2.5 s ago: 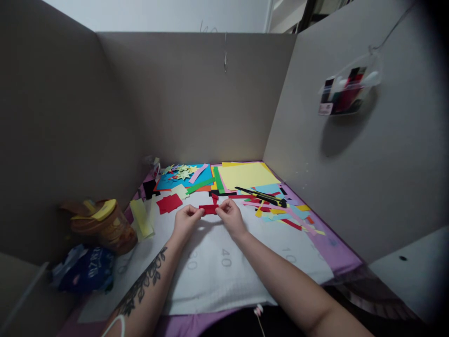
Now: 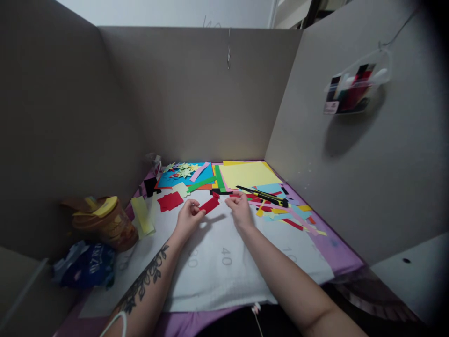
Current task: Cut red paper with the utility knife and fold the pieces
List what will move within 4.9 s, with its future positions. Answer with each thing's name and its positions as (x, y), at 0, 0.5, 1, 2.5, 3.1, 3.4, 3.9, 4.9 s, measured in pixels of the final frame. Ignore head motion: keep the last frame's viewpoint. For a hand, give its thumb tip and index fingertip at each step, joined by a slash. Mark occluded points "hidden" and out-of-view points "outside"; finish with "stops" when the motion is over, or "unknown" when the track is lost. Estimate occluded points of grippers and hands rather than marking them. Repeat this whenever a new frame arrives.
small red paper piece: (209, 205) (210, 210) (212, 208) (210, 209) (209, 219) (209, 218) (219, 218) (216, 218)
left hand: (205, 210)/(199, 206) (211, 217)/(205, 205) (208, 215)/(203, 204) (203, 214)/(200, 206) (203, 215)/(202, 210) (202, 217)/(204, 215) (210, 225)/(218, 227) (211, 231)/(220, 232)
right hand: (226, 200)/(233, 195) (216, 211)/(220, 202) (218, 207)/(224, 200) (218, 211)/(215, 208) (219, 216)/(211, 216) (218, 221)/(212, 224) (229, 219)/(222, 223) (224, 218)/(225, 221)

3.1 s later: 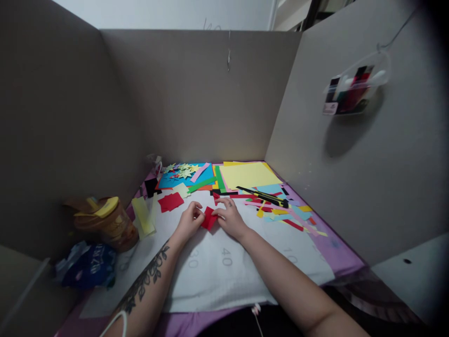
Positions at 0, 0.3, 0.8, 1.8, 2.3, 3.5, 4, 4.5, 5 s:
small red paper piece: (209, 219) (210, 219) (220, 218) stops
left hand: (203, 215)/(203, 210) (202, 217)/(204, 216) (210, 225)/(219, 227) (212, 231)/(221, 233) (214, 230)/(221, 230) (213, 230)/(223, 228) (209, 223)/(216, 222) (213, 225)/(214, 227) (213, 222)/(214, 226)
right hand: (219, 216)/(211, 217) (219, 222)/(213, 224) (230, 220)/(223, 224) (224, 218)/(225, 221) (224, 217)/(225, 220) (230, 219)/(223, 223) (227, 222)/(219, 225) (224, 226)/(217, 228) (226, 230)/(218, 232)

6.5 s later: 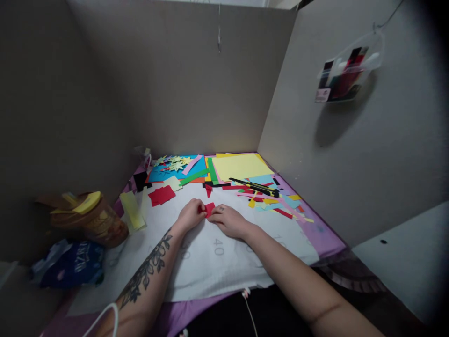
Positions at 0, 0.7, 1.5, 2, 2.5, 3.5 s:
left hand: (203, 213)/(204, 211) (203, 210)/(202, 205) (201, 212)/(203, 206) (200, 208)/(203, 204) (211, 209)/(211, 206) (204, 210)/(207, 207)
right hand: (216, 221)/(206, 221) (224, 212)/(214, 213) (221, 216)/(207, 213) (218, 217)/(205, 214) (219, 209)/(217, 201) (211, 211)/(207, 209)

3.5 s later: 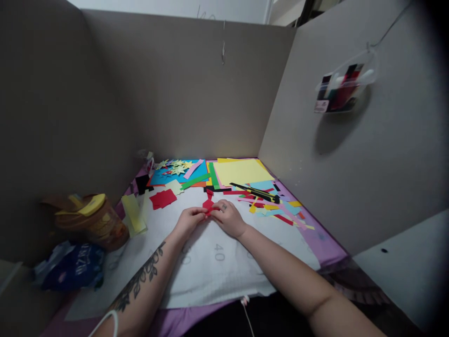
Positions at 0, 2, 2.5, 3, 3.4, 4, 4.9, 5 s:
left hand: (206, 214)/(208, 211) (208, 226)/(215, 225) (208, 226)/(214, 226) (208, 228)/(213, 227) (210, 229)/(212, 232) (209, 229)/(216, 226) (203, 225)/(209, 227) (200, 223)/(206, 224)
right hand: (212, 216)/(208, 214) (217, 211)/(218, 215) (217, 210)/(219, 213) (218, 210)/(218, 213) (219, 208)/(220, 208) (222, 217)/(215, 221) stops

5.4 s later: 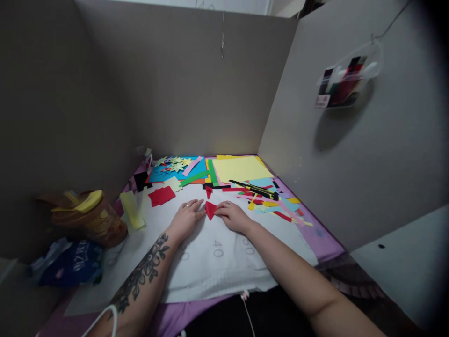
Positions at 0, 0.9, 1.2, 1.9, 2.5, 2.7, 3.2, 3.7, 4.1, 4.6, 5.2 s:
left hand: (200, 215)/(208, 214) (206, 219)/(208, 221) (205, 219)/(208, 220) (206, 213)/(207, 216) (205, 213)/(206, 216) (206, 213)/(206, 215) (205, 214)/(205, 216) (195, 207)/(195, 206) (204, 215)/(204, 212) (210, 213)/(209, 214) (214, 216)/(207, 206)
right hand: (222, 215)/(213, 215) (218, 220)/(208, 220) (217, 223)/(210, 224) (219, 222)/(210, 222) (219, 223)/(210, 226) (217, 224)/(211, 227) (219, 227)/(215, 233) (221, 229)/(219, 235) (224, 228)/(218, 234) (218, 215)/(218, 218) (216, 218)/(221, 223)

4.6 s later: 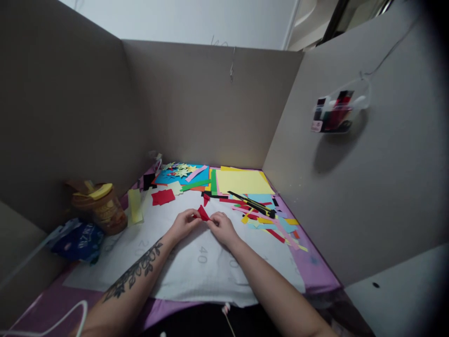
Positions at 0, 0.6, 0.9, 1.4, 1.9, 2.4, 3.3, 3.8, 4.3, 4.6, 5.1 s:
left hand: (201, 219)/(200, 220) (204, 222)/(201, 212) (205, 222)/(201, 213) (206, 222)/(203, 213) (201, 215)/(194, 210) (206, 222)/(202, 215) (204, 219)/(199, 209) (201, 218)/(199, 211) (198, 218)/(200, 222) (198, 219)/(201, 220) (202, 219)/(202, 216)
right hand: (209, 222)/(209, 225) (207, 225)/(211, 231) (208, 224)/(209, 228) (208, 225)/(211, 229) (211, 220)/(211, 224) (207, 222)/(210, 226) (207, 221)/(210, 214) (205, 220)/(206, 213) (208, 220)/(206, 217) (207, 222)/(207, 220) (208, 219)/(211, 217)

